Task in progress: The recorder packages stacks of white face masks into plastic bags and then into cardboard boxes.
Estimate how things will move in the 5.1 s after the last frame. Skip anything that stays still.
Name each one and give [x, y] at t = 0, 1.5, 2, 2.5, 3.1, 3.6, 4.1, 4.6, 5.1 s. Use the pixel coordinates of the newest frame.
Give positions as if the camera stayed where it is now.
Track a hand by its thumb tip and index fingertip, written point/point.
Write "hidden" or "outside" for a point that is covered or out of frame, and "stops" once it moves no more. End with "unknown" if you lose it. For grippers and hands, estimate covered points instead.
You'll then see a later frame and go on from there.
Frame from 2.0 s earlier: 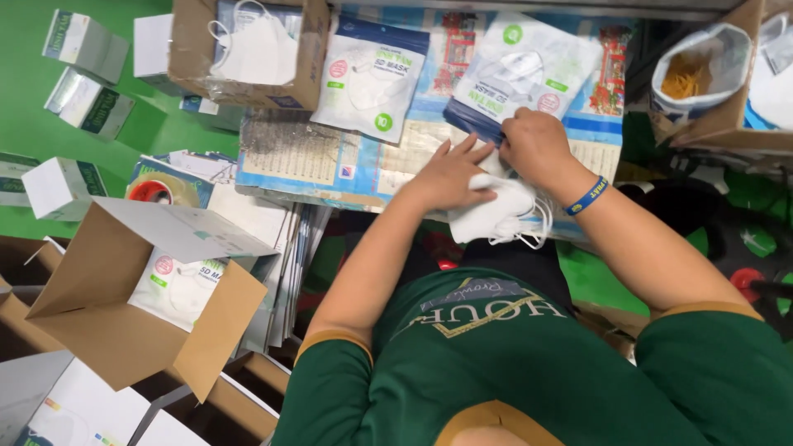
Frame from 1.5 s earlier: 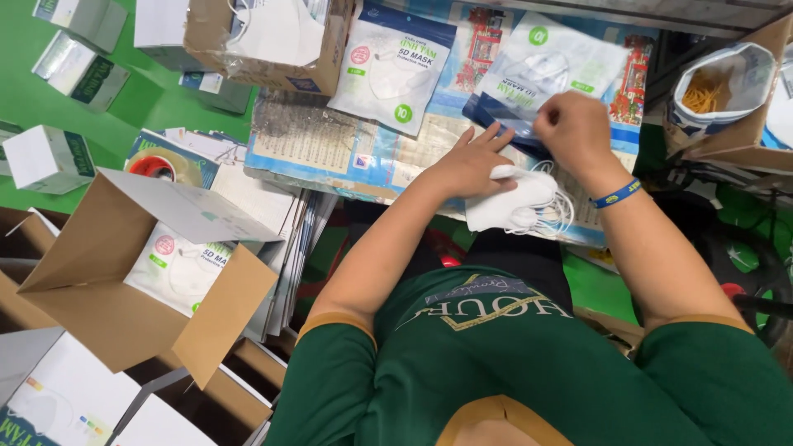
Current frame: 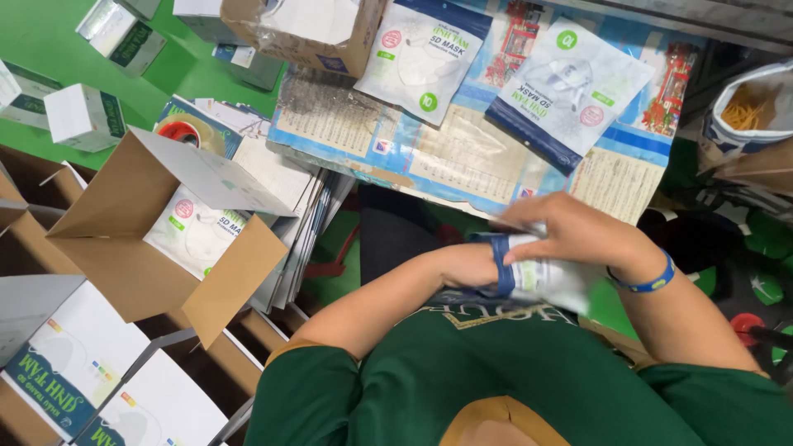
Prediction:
stack of white face masks: hidden outside outside [574, 98] [500, 177] [416, 129] [498, 202] [495, 198] [473, 184]
plastic mask bag: [539, 270] [424, 56] stops
plastic mask bag: [567, 93] [567, 93] [567, 93] [567, 93] [567, 93] [551, 88] [545, 84] [572, 75] [594, 120]
right hand: [505, 257]/[491, 215] [510, 131]/[508, 130] [506, 130]/[506, 131] [573, 137]/[569, 113] [498, 188]/[505, 168] [514, 142]/[515, 133] [515, 140]/[525, 139] [513, 102]/[505, 93] [502, 161]/[506, 129]

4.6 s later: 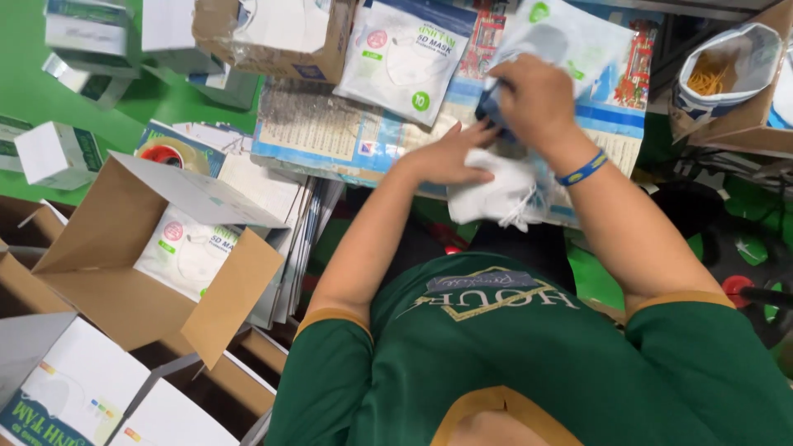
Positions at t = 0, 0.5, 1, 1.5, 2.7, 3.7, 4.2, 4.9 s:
stack of white face masks: [493, 191] [470, 178] [463, 168] hidden hidden hidden hidden hidden
plastic mask bag: [558, 59] [587, 100] [553, 142] [515, 275] [491, 195] [382, 12] stops
stack of empty plastic mask bags: hidden hidden hidden hidden hidden [720, 403] [677, 405] [603, 110]
left hand: [486, 182]/[493, 142] [478, 154]/[479, 136] [485, 165]/[493, 149] [523, 274]/[529, 265] [468, 159]/[448, 155] unknown
right hand: [501, 92]/[493, 83] [497, 151]/[498, 118] [497, 182]/[495, 143] [516, 285]/[496, 223] [545, 154]/[546, 154] [730, 412]/[711, 416] [653, 365]/[657, 390] [591, 173]/[645, 119]

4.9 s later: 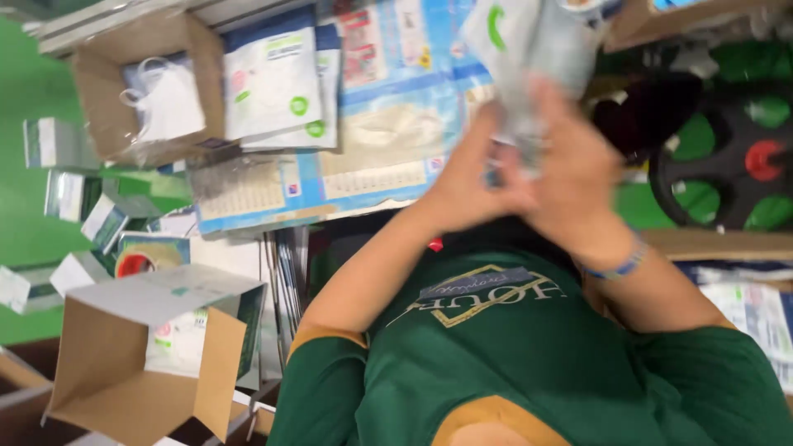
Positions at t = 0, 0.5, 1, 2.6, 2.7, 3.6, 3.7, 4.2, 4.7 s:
stack of white face masks: hidden hidden hidden hidden outside [377, 192] [366, 186] [415, 220] [473, 193]
stack of empty plastic mask bags: [527, 68] [431, 91] [439, 118] [472, 54] stops
plastic mask bag: hidden hidden hidden [493, 45] [493, 45] [493, 45] [493, 45] [472, 57] [475, 38]
left hand: [523, 186]/[498, 104] [386, 130]/[356, 92] [338, 76]/[333, 71] unknown
right hand: [513, 158]/[533, 91] [451, 104]/[447, 75] [441, 126]/[431, 98] outside outside [382, 181]/[365, 162] [388, 170]/[375, 153] [465, 122]/[465, 113] [448, 89]/[435, 84]

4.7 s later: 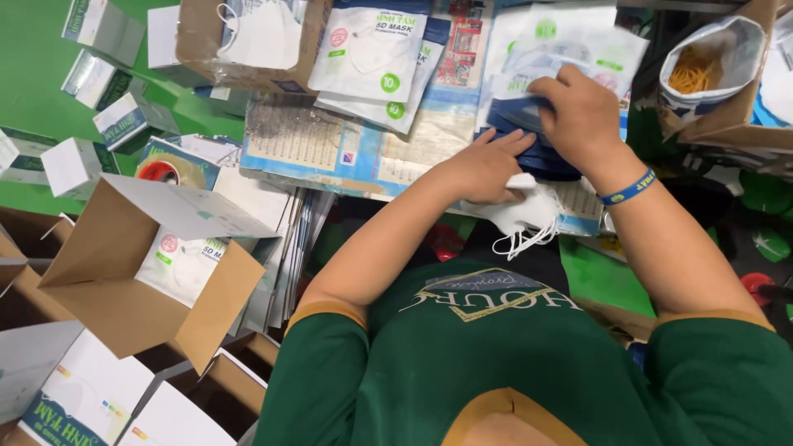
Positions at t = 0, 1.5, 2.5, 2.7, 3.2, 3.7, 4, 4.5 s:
stack of white face masks: hidden hidden hidden hidden outside [422, 150] [386, 191] [400, 184]
plastic mask bag: [564, 74] [518, 214] [386, 60] [368, 69] stops
left hand: [515, 201]/[524, 180] [516, 258]/[530, 228] outside outside outside [388, 167]/[372, 122] [378, 195]/[364, 162] [385, 179]/[380, 154]
right hand: [546, 107]/[537, 97] [472, 289]/[453, 237] [417, 25]/[423, 2] [456, 111]/[450, 73] [535, 99]/[522, 98] [434, 159]/[422, 131] [403, 207]/[394, 150] [406, 183]/[387, 164]

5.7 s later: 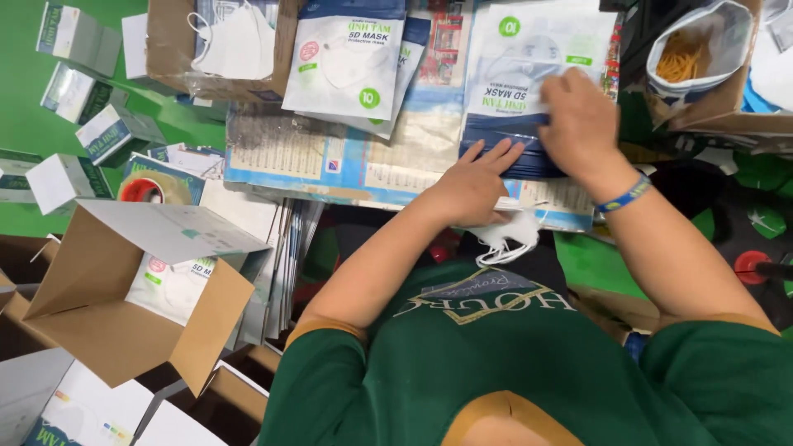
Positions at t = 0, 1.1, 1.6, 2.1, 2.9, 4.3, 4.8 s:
stack of white face masks: [508, 229] [452, 185] hidden hidden hidden hidden hidden
plastic mask bag: [535, 77] [520, 123] [522, 192] [519, 250] [417, 46] hidden hidden
stack of filled mask bags: [353, 68] [353, 68] [353, 68] [353, 68] hidden [319, 135] [101, 331]
left hand: [505, 223]/[502, 199] [459, 171]/[463, 163] [476, 213]/[493, 205] [492, 276]/[503, 264] unknown
right hand: [546, 120]/[543, 97] [480, 199]/[468, 161] [460, 266]/[436, 230] [469, 277]/[453, 256] outside/[450, 3] [362, 216]/[327, 150] [263, 269]/[251, 266]

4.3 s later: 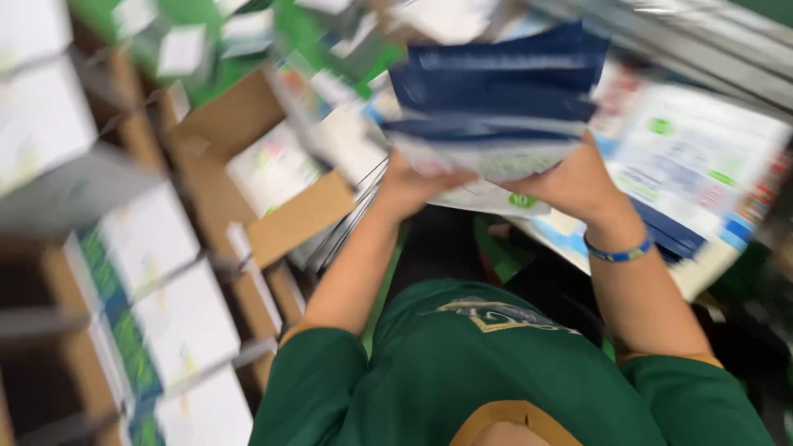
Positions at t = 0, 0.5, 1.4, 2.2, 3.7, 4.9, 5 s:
stack of filled mask bags: [493, 118] [215, 175] [254, 197] [225, 191] hidden hidden hidden
white cardboard box: [263, 167] [263, 167] [252, 203] [258, 184] [263, 183] [245, 207] [245, 207]
orange tape dispenser: [297, 107] [297, 107] hidden hidden [275, 125] [308, 137] [308, 149]
left hand: [461, 186]/[450, 124] [183, 187]/[197, 155] [287, 192]/[252, 164] [216, 206]/[151, 196] [234, 203]/[225, 189] [211, 188]/[231, 190] [202, 202]/[221, 203]
right hand: [499, 192]/[504, 128] [393, 191]/[380, 185] [273, 193]/[255, 154] [278, 202]/[273, 182] [257, 125]/[268, 115] [258, 157]/[273, 143] [250, 175]/[270, 157]

